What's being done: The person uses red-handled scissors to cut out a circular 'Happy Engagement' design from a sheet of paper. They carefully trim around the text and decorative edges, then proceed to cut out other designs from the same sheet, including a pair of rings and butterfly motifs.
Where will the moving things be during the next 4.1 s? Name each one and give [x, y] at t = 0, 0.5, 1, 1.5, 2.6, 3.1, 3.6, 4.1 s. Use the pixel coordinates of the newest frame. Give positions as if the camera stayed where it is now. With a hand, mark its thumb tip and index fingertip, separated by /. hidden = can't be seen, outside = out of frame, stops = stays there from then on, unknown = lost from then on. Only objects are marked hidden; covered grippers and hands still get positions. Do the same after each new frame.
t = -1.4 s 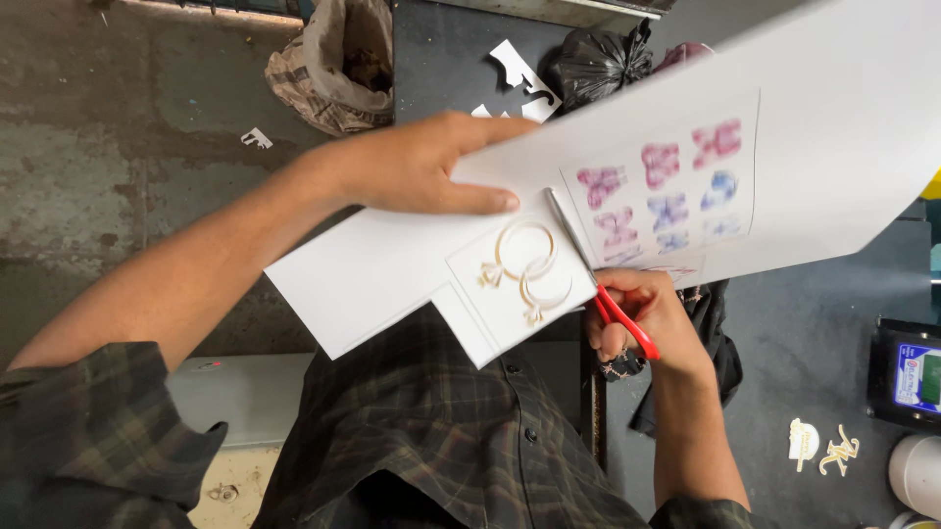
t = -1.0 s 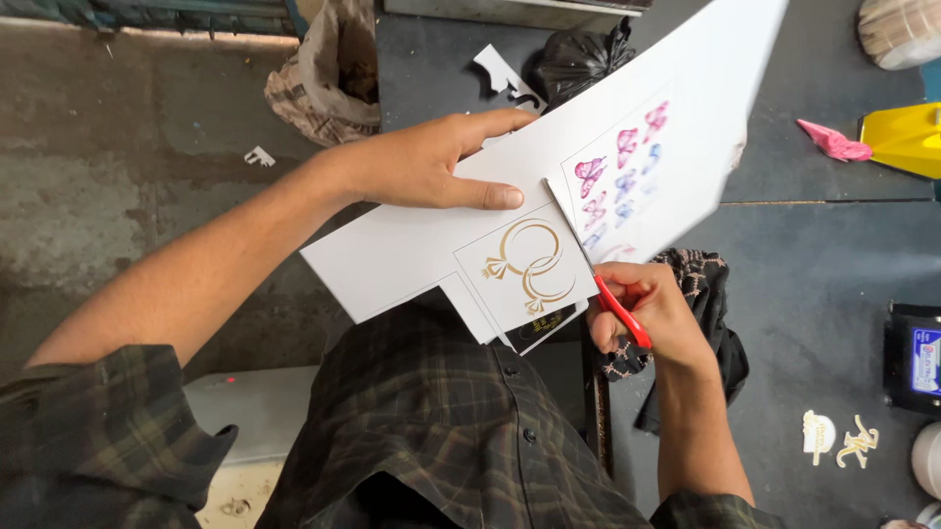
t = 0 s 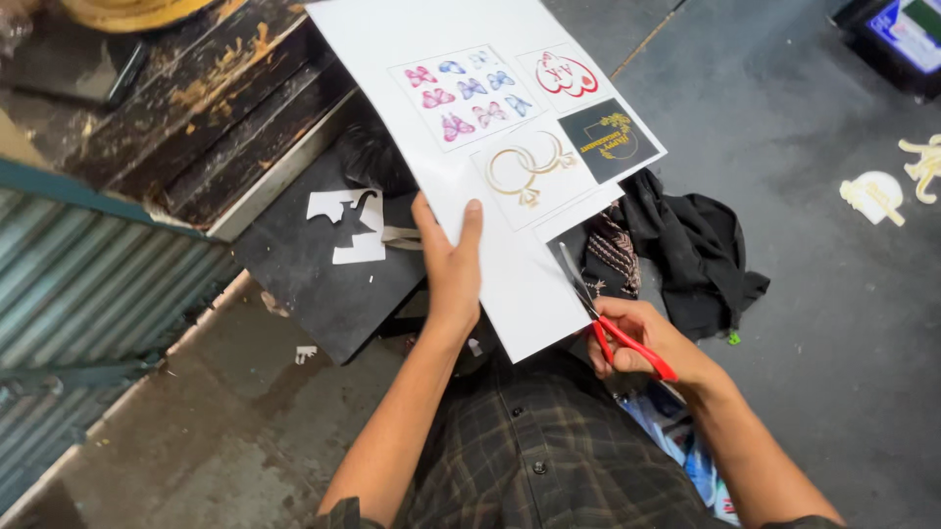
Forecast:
red-handled scissors: [598, 319] [601, 314] [557, 318] [552, 315] [530, 315] [521, 309] [514, 308] [512, 303]
white paper sheet with printed designs: [482, 132] [495, 141] [475, 142] [475, 153] [475, 173] [480, 176] [481, 176] [490, 175]
paper cutout with gold rings: [532, 173] [538, 201] [527, 203] [532, 218] [522, 235] [523, 236] stops
left hand: [473, 208]/[442, 183] [478, 223]/[452, 194] [466, 231]/[437, 201] [475, 248]/[447, 221] [469, 266]/[444, 244] stops
right hand: [621, 365]/[587, 341] [615, 356]/[584, 335] [564, 364]/[543, 333] [562, 355]/[534, 331] [528, 338]/[506, 332] [529, 328]/[507, 334] [517, 329]/[505, 334] [512, 328]/[508, 335]

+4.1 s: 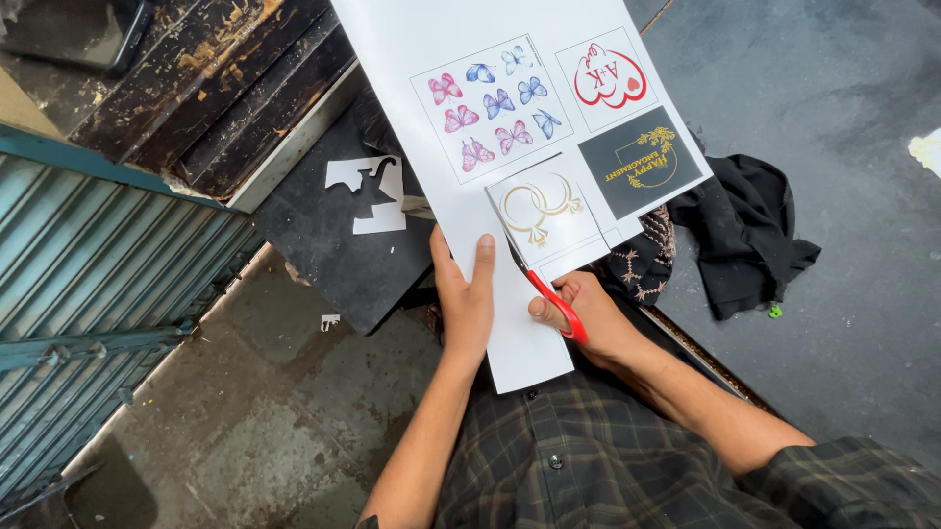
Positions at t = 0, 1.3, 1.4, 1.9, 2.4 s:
red-handled scissors: [532, 276] [602, 351] [641, 354] [608, 210] [613, 225]
white paper sheet with printed designs: [507, 135] [515, 156] [516, 152] [530, 143] [562, 147]
paper cutout with gold rings: [543, 212] [519, 250] [522, 247] [544, 238] [556, 247]
left hand: [485, 238]/[460, 213] [472, 246]/[507, 238] [469, 247]/[505, 237] [457, 236]/[502, 218] [486, 197]/[490, 194]
right hand: [530, 306]/[528, 308] [605, 421]/[602, 348] [635, 422]/[629, 352] [570, 248]/[587, 215] [587, 261]/[596, 229]

